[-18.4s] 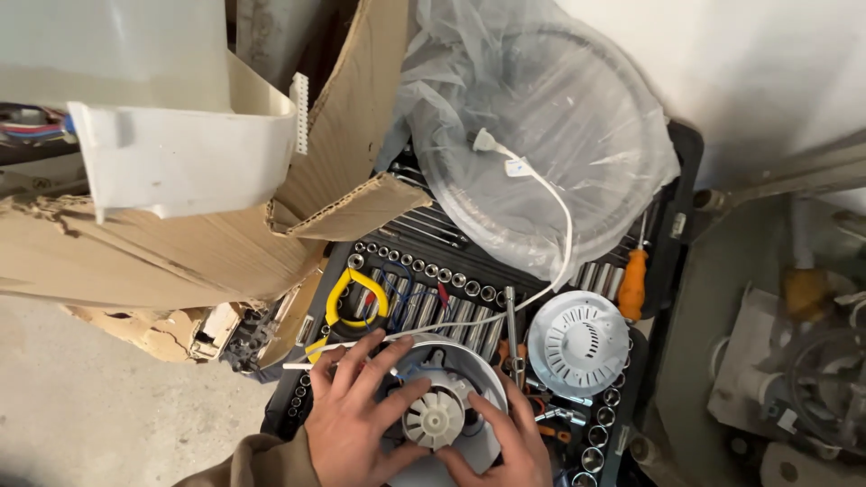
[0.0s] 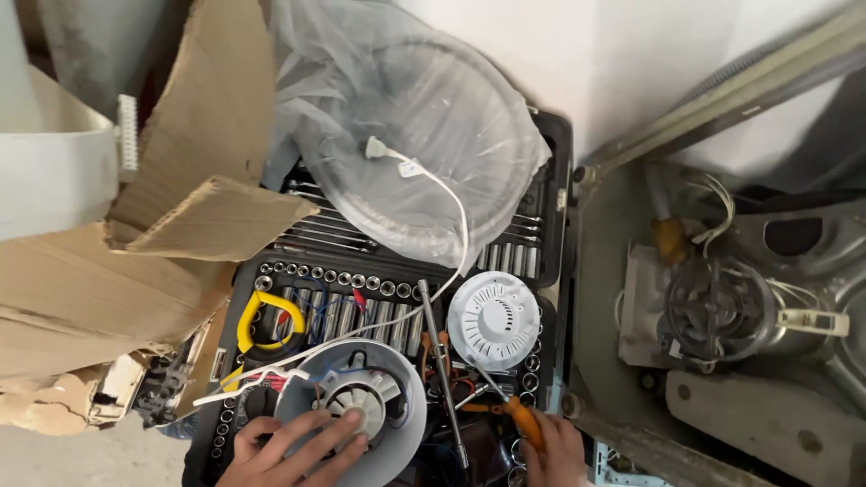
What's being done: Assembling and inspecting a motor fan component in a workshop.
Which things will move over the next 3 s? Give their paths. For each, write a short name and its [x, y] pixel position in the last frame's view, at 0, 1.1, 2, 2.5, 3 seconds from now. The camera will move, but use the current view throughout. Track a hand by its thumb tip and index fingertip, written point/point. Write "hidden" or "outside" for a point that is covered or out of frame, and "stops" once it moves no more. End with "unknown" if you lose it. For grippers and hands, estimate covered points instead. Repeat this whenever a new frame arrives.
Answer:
orange-handled screwdriver: [521, 418] [498, 407] stops
left hand: [333, 464]/[359, 439] [335, 465]/[360, 437] [318, 486]/[338, 446] outside outside
right hand: [528, 444]/[538, 410] [482, 327]/[486, 323] [483, 324]/[486, 315] [481, 325]/[488, 316] [490, 316]/[496, 305]

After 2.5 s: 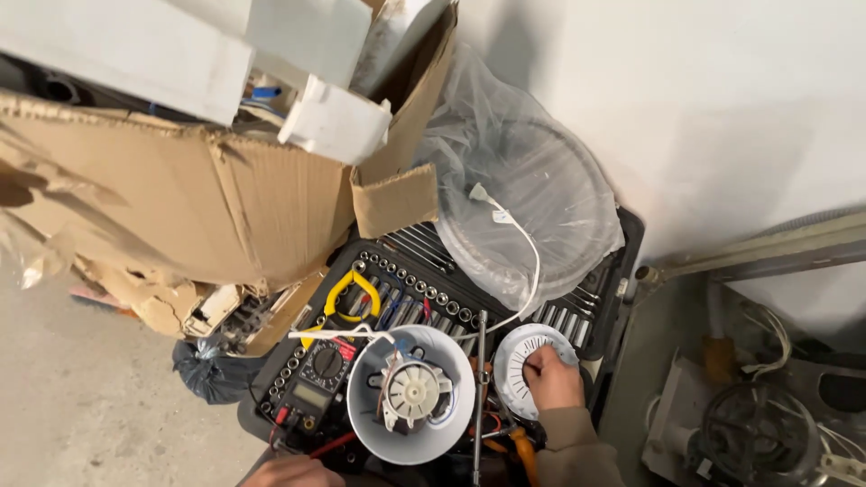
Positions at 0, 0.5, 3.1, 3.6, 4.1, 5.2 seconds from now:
orange-handled screwdriver: [524, 450] [524, 450] [397, 479] [385, 476] [453, 446] [385, 378]
left hand: outside/[334, 485] outside [332, 455]/[348, 449] [327, 472]/[352, 440] outside/[338, 479] outside/[330, 468]

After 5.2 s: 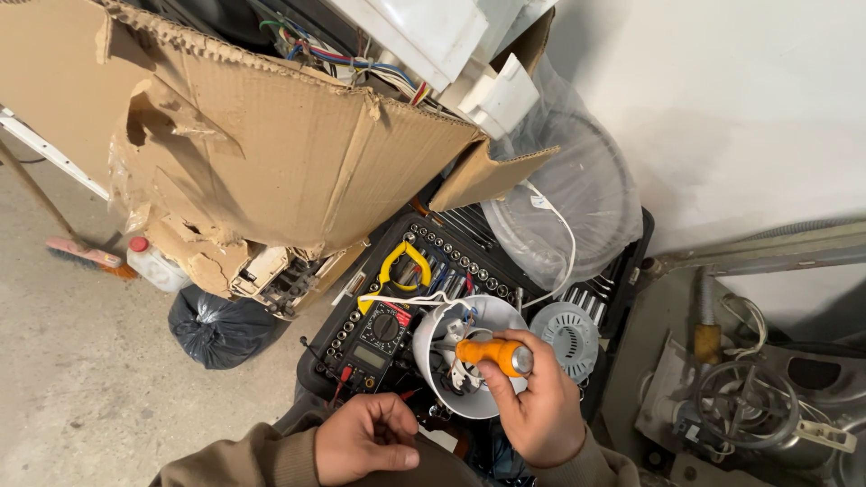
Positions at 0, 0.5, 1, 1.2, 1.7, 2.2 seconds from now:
orange-handled screwdriver: [487, 354] [482, 351] [479, 348] [478, 347] [677, 458] [636, 381]
left hand: [412, 460]/[411, 436] [413, 459]/[411, 435] [412, 458]/[411, 434] [413, 457]/[410, 434] [411, 452]/[408, 435] [434, 457]/[427, 444]
right hand: [484, 367]/[507, 332] [478, 365]/[499, 331] [473, 362]/[495, 327] [473, 362]/[496, 327] [647, 438]/[677, 417] [643, 394]/[665, 387]

